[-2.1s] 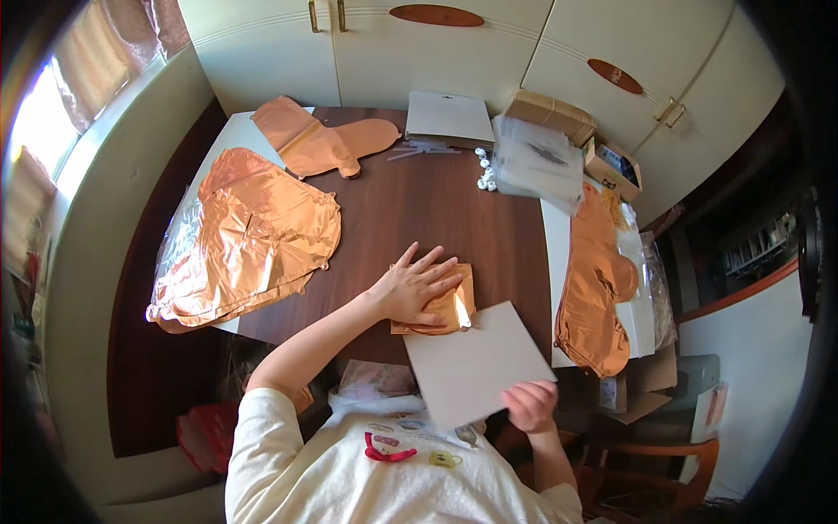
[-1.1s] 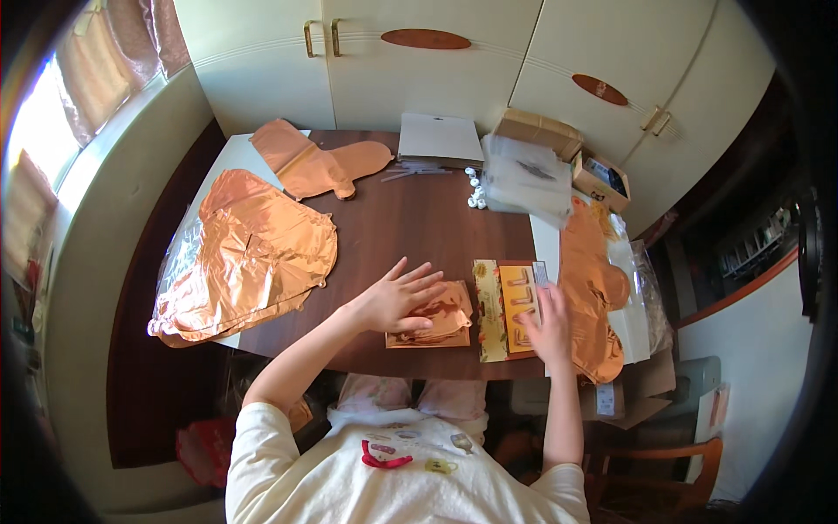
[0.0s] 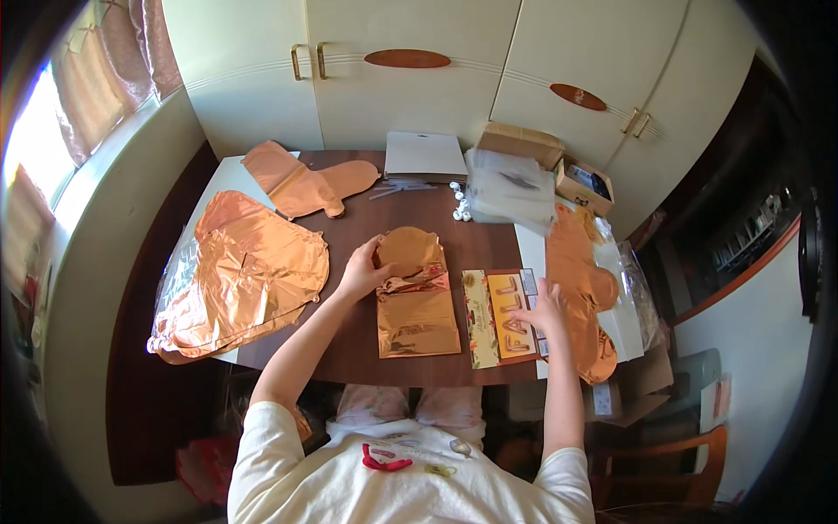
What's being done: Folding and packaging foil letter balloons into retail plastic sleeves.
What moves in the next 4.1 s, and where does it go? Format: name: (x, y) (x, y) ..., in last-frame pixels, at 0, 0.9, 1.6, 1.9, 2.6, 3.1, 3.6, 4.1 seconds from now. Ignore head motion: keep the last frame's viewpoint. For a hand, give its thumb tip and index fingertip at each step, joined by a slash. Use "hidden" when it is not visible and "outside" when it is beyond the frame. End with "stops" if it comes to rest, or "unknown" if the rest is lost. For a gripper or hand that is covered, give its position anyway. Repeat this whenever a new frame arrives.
folded copper foil balloon bundle: (416, 295) (421, 295) (414, 281) (414, 281) (413, 271) (415, 269) (420, 302) (422, 316)
FALL printed card with gray back: (504, 316) (512, 301) (423, 346) (422, 346) (421, 331) (421, 332) stops
left hand: (394, 265)/(384, 244) (395, 340)/(395, 322) (402, 355)/(406, 334) (432, 367)/(434, 336) (444, 345)/(437, 312) (443, 345)/(436, 312) (442, 349)/(436, 317) (429, 351)/(425, 327)
right hand: (512, 317)/(544, 278) (537, 283)/(557, 253) (407, 394)/(396, 383) (444, 296)/(435, 284) (443, 276)/(435, 259) (428, 256)/(436, 234) (445, 304)/(441, 297) (443, 328)/(437, 313)

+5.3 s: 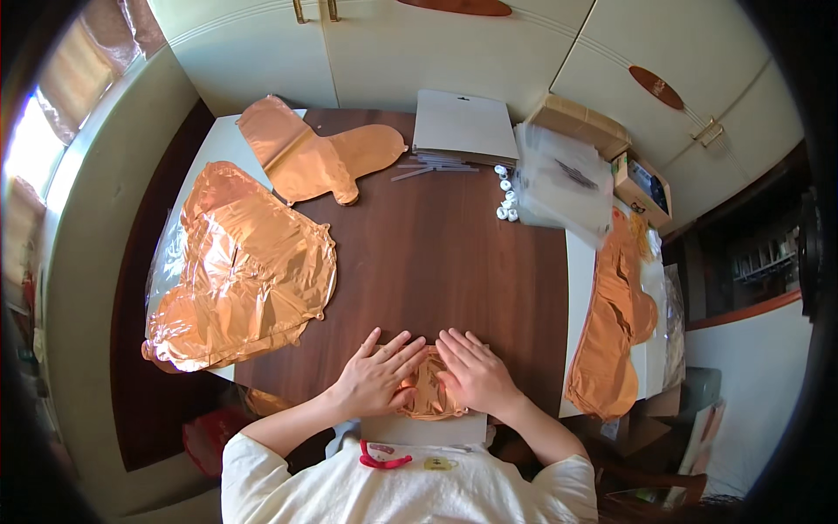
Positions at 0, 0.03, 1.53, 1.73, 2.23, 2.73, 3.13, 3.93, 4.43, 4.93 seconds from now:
folded copper foil balloon bundle: (429, 384) (430, 383) (429, 380) (429, 375) (434, 375) (431, 376) (429, 376) (421, 379) (407, 395) (378, 364)
FALL printed card with gray back: (424, 401) (425, 400) (422, 392) (422, 390) (425, 396) (546, 422) (544, 321) (543, 326) (541, 322) (447, 368)
left hand: (414, 389)/(426, 348) (414, 389)/(426, 348) (433, 384)/(447, 332) (430, 388)/(446, 331) (429, 393)/(451, 336) unknown
right hand: (441, 386)/(441, 352) (437, 383)/(440, 347) (434, 402)/(454, 340) (435, 403)/(455, 337) (432, 433)/(426, 424) (582, 434)/(583, 434) (540, 367)/(541, 358) (436, 376)/(450, 334) (517, 354)/(531, 326) (477, 380)/(482, 349)

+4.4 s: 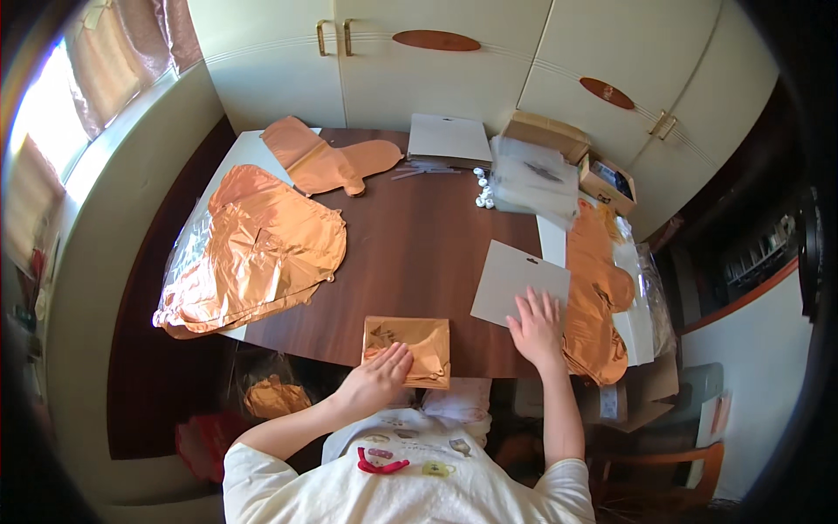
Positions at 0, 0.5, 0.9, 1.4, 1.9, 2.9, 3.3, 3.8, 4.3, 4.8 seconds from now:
folded copper foil balloon bundle: (407, 351) (381, 323) (411, 331) (409, 337) (406, 343) (407, 342) (395, 363) (382, 362) stops
FALL printed card with gray back: (521, 287) (442, 324) (419, 328) (421, 331) (420, 332) (419, 332) (407, 354) (393, 350) stops
clear plastic sleeve: hidden hidden hidden hidden hidden hidden hidden (536, 178) (538, 180) (561, 173)
left hand: (395, 376)/(408, 350) (364, 330)/(376, 322) (393, 338)/(403, 330) (393, 346)/(405, 338) (382, 363)/(378, 338) (390, 396)/(369, 368) (381, 388)/(387, 388) (369, 389)/(378, 388) stops
right hand: (504, 323)/(515, 297) (470, 343)/(472, 313) (458, 338)/(457, 313) (451, 345)/(420, 296) (461, 353)/(419, 294) (463, 360)/(416, 296) unknown

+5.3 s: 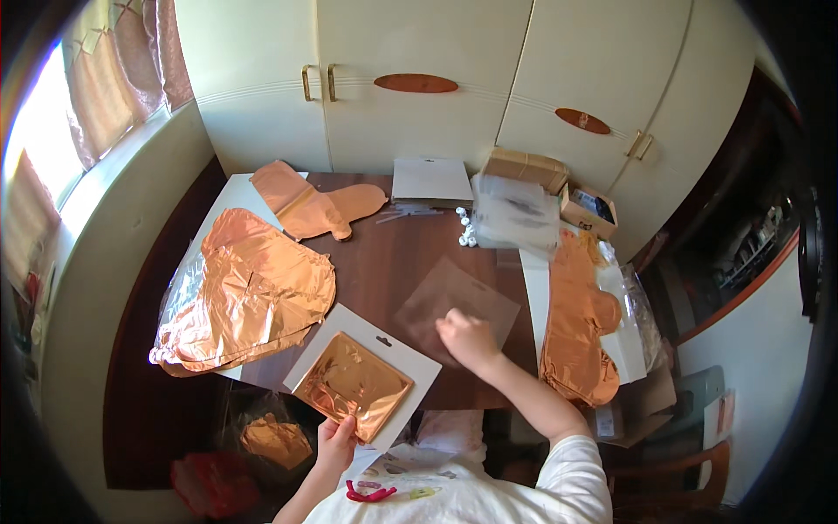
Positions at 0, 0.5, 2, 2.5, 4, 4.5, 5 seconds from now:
folded copper foil balloon bundle: (354, 385) (376, 397) (389, 396) (399, 377) (406, 362) (406, 346) (414, 335)
FALL printed card with gray back: (363, 376) (382, 386) (397, 384) (401, 368) (407, 353) (406, 342) (414, 331)
clear plastic sleeve: (457, 312) (436, 324) (406, 358) (406, 354) (407, 355) (406, 347) (414, 334)
left hand: (349, 415)/(353, 417) (370, 425)/(377, 424) (378, 426)/(383, 426) (387, 416)/(389, 421) (375, 396)/(380, 377) (372, 371)/(381, 353) (377, 342)/(381, 331)
right hand: (442, 322)/(449, 326) (411, 340)/(410, 333) (396, 389)/(396, 383) (391, 399)/(393, 393) (429, 402)/(428, 383) (445, 365)/(439, 352) (463, 238)/(466, 240)

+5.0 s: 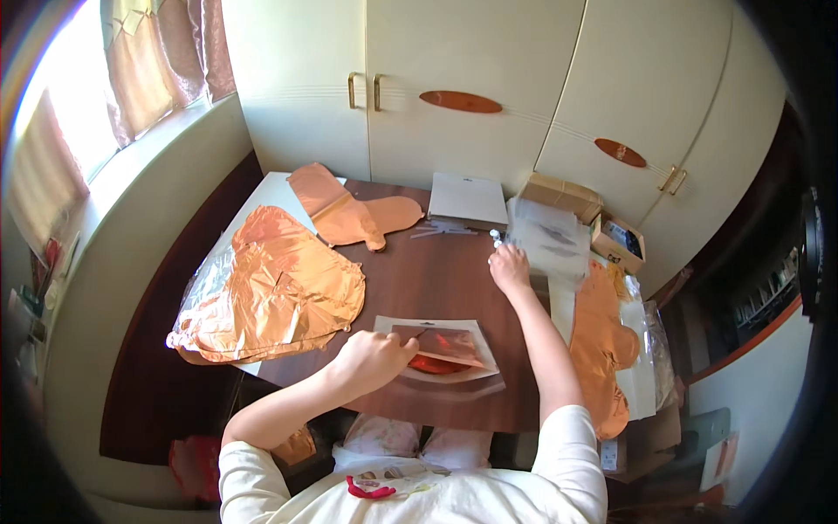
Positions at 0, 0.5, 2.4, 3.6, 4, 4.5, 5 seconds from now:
left hand: (399, 355)/(404, 344) (404, 351)/(405, 346) (436, 390)/(424, 340) (433, 386)/(423, 334) (429, 377)/(420, 332) (380, 368)/(377, 341) (380, 369)/(377, 341)
right hand: (492, 259)/(495, 262) (443, 371)/(442, 367) (445, 298)/(441, 291) (461, 412)/(460, 397) (459, 398)/(457, 379) (451, 399)/(449, 395) (442, 394)/(437, 391)

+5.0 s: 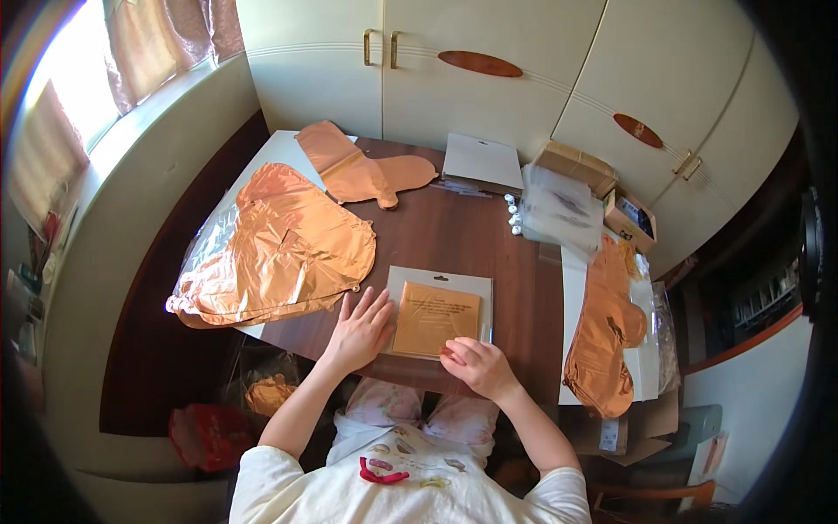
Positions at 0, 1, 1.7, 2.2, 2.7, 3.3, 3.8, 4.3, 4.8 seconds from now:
folded copper foil balloon bundle: (436, 321) (450, 294) (451, 294) (445, 325) stops
FALL printed card with gray back: (437, 313) (449, 287) stops
clear plastic sleeve: (437, 316) (449, 290) (451, 287) stops
left hand: (389, 333)/(387, 303) (403, 318)/(399, 306) (396, 313)/(397, 303) (397, 312)/(397, 303) (401, 350)/(407, 326) (407, 361)/(405, 332) (422, 331)/(425, 308) (435, 340)/(423, 294) (435, 348)/(419, 293)
right hand: (452, 361)/(447, 358) (446, 337)/(443, 328) (443, 324)/(442, 314) (439, 357)/(439, 350) (434, 356)/(435, 338) (433, 330)/(435, 294) (433, 331)/(435, 296) (434, 331)/(440, 293) (454, 335)/(472, 300)

